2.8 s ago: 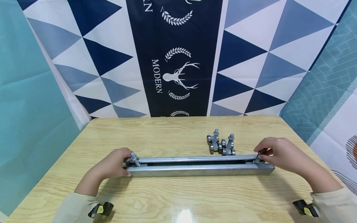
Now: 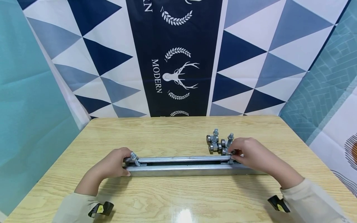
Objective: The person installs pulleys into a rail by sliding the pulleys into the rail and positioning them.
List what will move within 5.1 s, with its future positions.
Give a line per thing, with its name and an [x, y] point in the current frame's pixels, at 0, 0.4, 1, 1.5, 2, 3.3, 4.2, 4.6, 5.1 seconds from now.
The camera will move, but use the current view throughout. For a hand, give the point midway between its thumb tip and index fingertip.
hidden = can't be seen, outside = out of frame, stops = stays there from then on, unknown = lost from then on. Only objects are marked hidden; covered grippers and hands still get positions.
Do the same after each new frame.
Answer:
metal four-wheel pulley: [231, 160] [229, 160] [222, 160] [218, 160] [216, 161] [208, 161] [199, 161] [195, 161] [189, 161]
right hand: [236, 156] [233, 156] [226, 156] [222, 156] [219, 157] [210, 157] [202, 157] [197, 157] [191, 157]

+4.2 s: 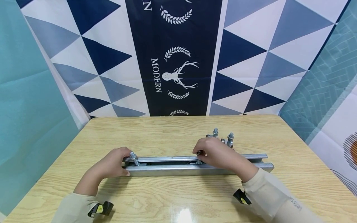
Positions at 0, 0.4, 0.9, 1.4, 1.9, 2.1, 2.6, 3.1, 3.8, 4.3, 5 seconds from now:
metal four-wheel pulley: [199, 160] [194, 161] [189, 161] [183, 161] [178, 161] [176, 161] [173, 161] [173, 161] [171, 161] stops
right hand: [201, 156] [197, 156] [190, 157] [183, 156] [178, 156] [177, 157] [174, 156] [174, 157] [171, 157] [172, 157] [196, 154]

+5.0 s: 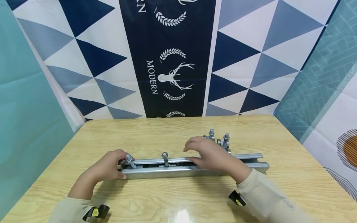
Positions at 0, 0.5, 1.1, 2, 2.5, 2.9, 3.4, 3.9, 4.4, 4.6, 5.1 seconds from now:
metal four-wheel pulley: [225, 144] [224, 145] [223, 147] [228, 146] [237, 146] [250, 144] [268, 144] [278, 152] [278, 160] [276, 162] [271, 162]
right hand: [192, 155] [218, 140] [228, 139] [234, 140] [244, 138] [257, 136] [274, 136] [285, 143] [286, 151] [284, 153] [277, 153]

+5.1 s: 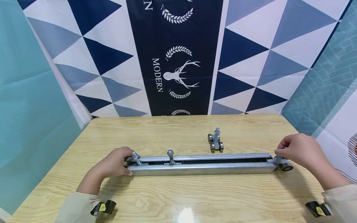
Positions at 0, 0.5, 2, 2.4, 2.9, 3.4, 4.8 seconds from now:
metal four-wheel pulley: [278, 162] [272, 161] [259, 159] [255, 159] [250, 159] [247, 159] [238, 159]
right hand: [285, 153] [277, 154] [264, 155] [260, 155] [255, 155] [253, 155] [243, 154]

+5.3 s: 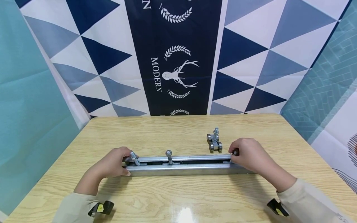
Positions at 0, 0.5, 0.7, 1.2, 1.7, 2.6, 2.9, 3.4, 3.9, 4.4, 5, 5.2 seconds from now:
metal four-wheel pulley: [232, 160] [226, 160] [223, 160] [217, 160] [214, 160] [208, 160] stops
right hand: [238, 155] [231, 155] [228, 155] [221, 155] [218, 156] [212, 155] [211, 156] [211, 156] [211, 156] [211, 155] [217, 142] [221, 138]

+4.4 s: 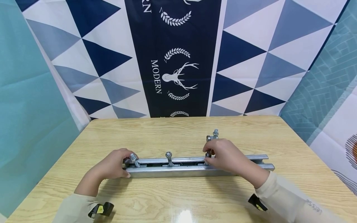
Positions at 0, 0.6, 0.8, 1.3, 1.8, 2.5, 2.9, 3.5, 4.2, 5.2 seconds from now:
metal four-wheel pulley: [213, 136] [213, 136] [213, 136] [214, 142] [215, 143] [216, 145] [222, 146] [231, 143] [248, 141] [276, 148]
right hand: [211, 157] [217, 143] [220, 139] [220, 136] [220, 135] [222, 138] [228, 138] [238, 135] [255, 133] [284, 139]

